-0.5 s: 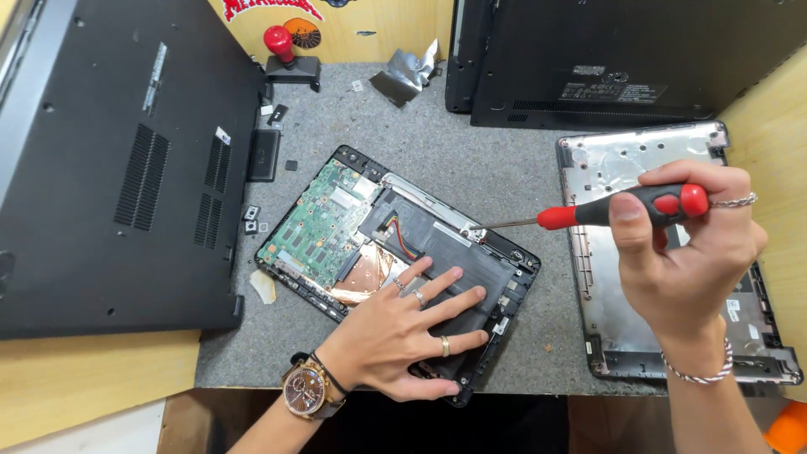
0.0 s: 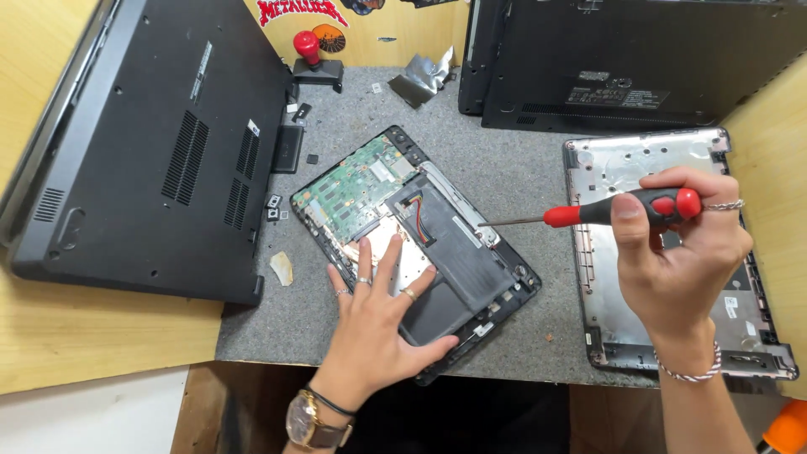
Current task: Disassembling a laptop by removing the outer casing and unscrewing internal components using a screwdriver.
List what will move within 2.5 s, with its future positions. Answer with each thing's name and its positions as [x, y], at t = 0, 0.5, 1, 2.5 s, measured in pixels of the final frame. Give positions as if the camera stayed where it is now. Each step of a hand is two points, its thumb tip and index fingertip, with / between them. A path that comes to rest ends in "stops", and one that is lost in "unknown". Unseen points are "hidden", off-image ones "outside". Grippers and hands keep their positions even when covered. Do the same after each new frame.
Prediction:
red and black screwdriver: [600, 212] [598, 238] [608, 248] [605, 272]
left hand: [455, 347]/[438, 274] [415, 342]/[428, 273] [421, 338]/[428, 269] [512, 230]/[506, 232]
right hand: [623, 201]/[653, 192] [623, 225]/[656, 212] [635, 236]/[676, 220] [634, 271]/[674, 259]

